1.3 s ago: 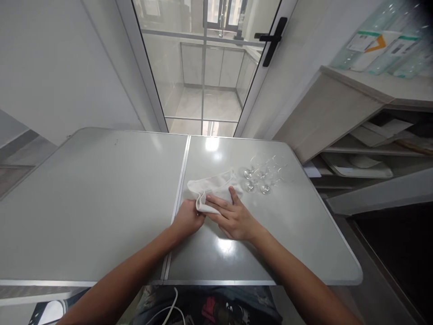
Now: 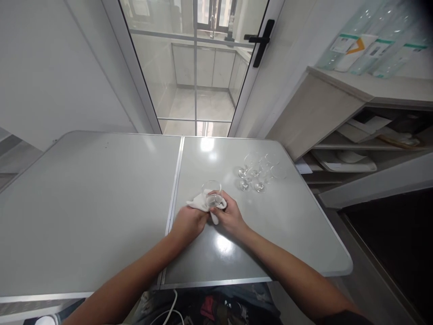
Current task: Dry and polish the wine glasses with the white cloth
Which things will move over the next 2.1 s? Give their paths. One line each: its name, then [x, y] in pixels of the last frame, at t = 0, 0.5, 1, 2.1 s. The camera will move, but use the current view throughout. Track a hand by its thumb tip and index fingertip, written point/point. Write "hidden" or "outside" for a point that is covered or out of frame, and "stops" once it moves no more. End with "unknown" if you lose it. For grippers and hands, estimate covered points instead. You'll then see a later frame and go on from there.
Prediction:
white cloth: [206, 203] [209, 224] [208, 223] [228, 244]
clear wine glass: [213, 197] [206, 197] [200, 200] [194, 180]
left hand: [207, 213]/[204, 220] [205, 204]/[206, 188] [208, 212]/[202, 192] [204, 185]/[194, 168]
right hand: [212, 206]/[211, 196] [213, 211]/[204, 214] [213, 202]/[206, 206] [214, 226]/[220, 231]

